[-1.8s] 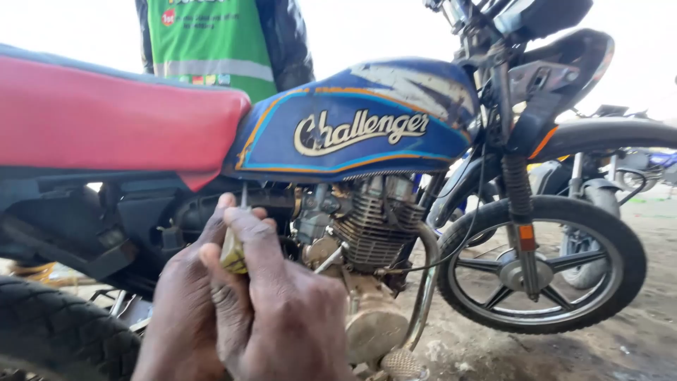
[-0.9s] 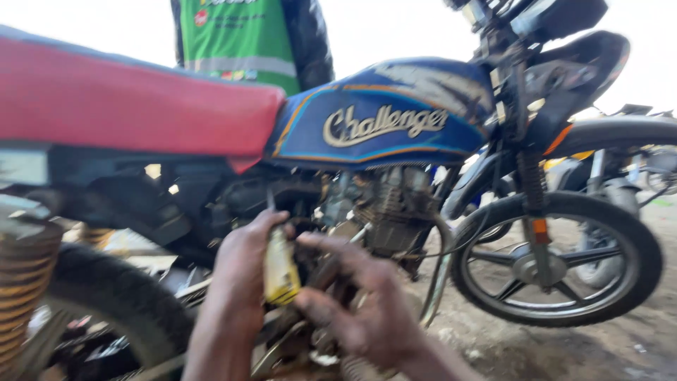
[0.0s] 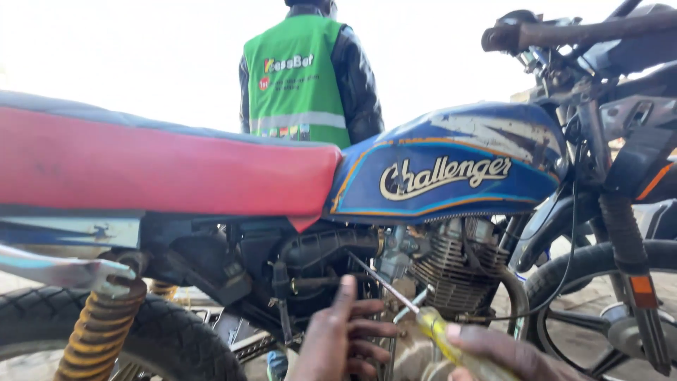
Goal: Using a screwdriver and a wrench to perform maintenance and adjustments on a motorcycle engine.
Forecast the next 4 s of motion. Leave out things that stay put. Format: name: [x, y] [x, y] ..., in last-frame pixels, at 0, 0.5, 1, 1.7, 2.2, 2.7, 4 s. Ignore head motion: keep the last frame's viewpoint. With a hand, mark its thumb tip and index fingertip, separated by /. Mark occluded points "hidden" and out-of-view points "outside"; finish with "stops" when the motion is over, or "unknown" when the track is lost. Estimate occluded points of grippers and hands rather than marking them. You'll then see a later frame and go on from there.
yellow-handled screwdriver: [428, 320] [403, 285] [401, 284] [398, 284] [401, 280] [408, 279] [415, 284]
left hand: [345, 276]/[385, 305] [372, 252]/[391, 241] [370, 255]/[387, 241] [366, 256]/[382, 238] [369, 254]/[386, 237] [373, 253]/[390, 234] [376, 257]/[393, 241]
right hand: [454, 359]/[450, 311] [425, 360]/[418, 302] [433, 360]/[416, 305] [424, 346]/[410, 301] [428, 340]/[421, 288] [432, 335]/[425, 288] [465, 368]/[446, 331]

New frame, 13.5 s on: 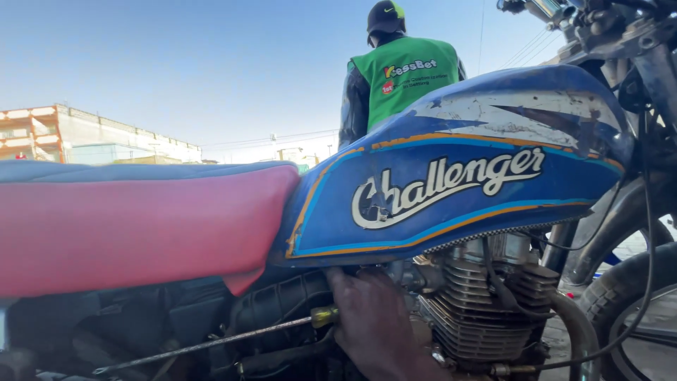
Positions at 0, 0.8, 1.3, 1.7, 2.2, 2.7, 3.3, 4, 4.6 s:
yellow-handled screwdriver: [270, 329] [286, 295] [330, 298] [320, 293] [370, 221] [349, 224] [358, 230] [333, 236] [334, 232]
right hand: [346, 325]/[327, 274] [347, 303]/[342, 277] [392, 304]/[375, 277] [387, 308]/[376, 267] [390, 278]/[398, 293] [394, 294]/[394, 298] [386, 291]/[393, 297] [378, 293]/[383, 277] [387, 302]/[392, 290]

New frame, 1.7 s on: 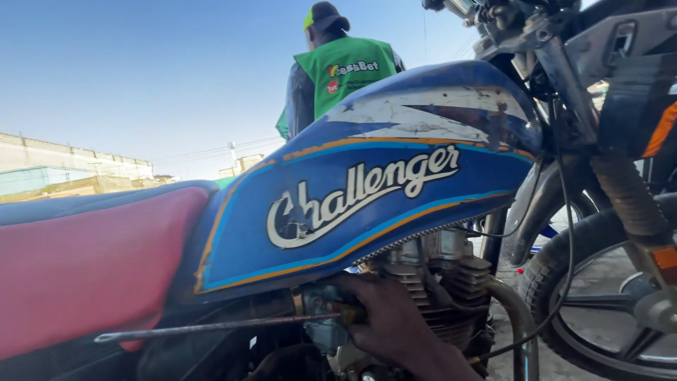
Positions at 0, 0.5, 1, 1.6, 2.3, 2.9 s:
yellow-handled screwdriver: [275, 321] [318, 239] [300, 244] [309, 249] [283, 259] [283, 255]
right hand: [345, 325]/[330, 284] [343, 295]/[353, 308] [351, 308]/[352, 313] [342, 307]/[350, 312] [335, 310]/[339, 292] [344, 318]/[348, 305]

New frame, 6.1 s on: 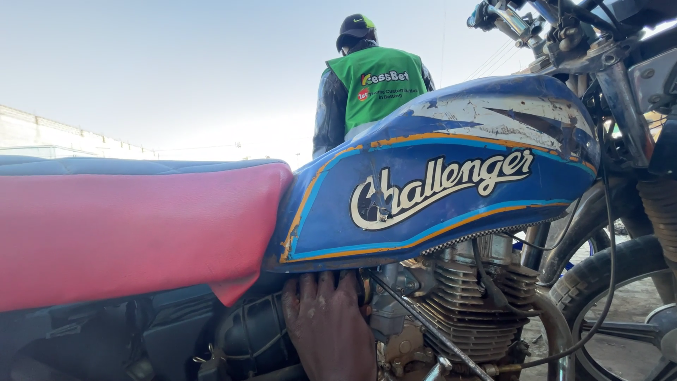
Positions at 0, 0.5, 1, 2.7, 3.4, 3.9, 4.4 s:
yellow-handled screwdriver: hidden hidden [499, 358] outside [509, 351] outside outside
left hand: [365, 311]/[356, 275] [365, 308]/[354, 276] [369, 295]/[360, 268] [375, 300]/[361, 271] [356, 271]/[361, 266] [370, 296]/[356, 272] [365, 305]/[360, 273]

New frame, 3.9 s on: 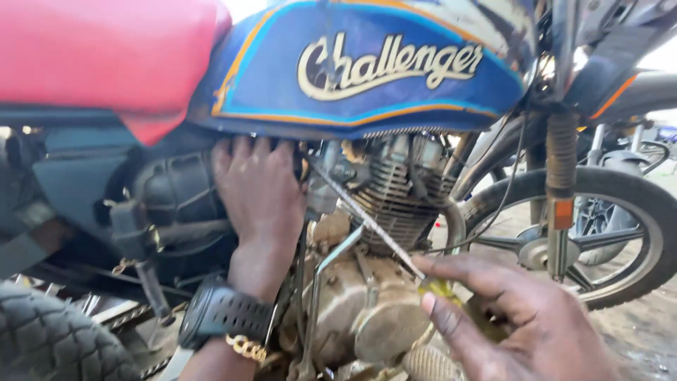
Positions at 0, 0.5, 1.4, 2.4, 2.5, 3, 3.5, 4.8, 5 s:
yellow-handled screwdriver: [402, 255] [422, 260] [401, 263] [400, 258] [400, 260] [399, 255] [403, 257] [402, 255] [399, 250]
left hand: [303, 185]/[292, 160] [298, 193]/[295, 163] [282, 173]/[288, 157] [282, 168]/[291, 160] [283, 166]/[292, 157] [285, 168]/[291, 156] [283, 161]/[285, 148] [305, 192]/[293, 162] [303, 193]/[293, 157]
right hand: [426, 303]/[415, 264] [446, 307]/[428, 272] [427, 312]/[420, 273] [422, 297]/[418, 263] [424, 300]/[417, 263] [422, 299]/[416, 262] [428, 295]/[423, 258] [427, 302]/[418, 264] [430, 300]/[417, 262]

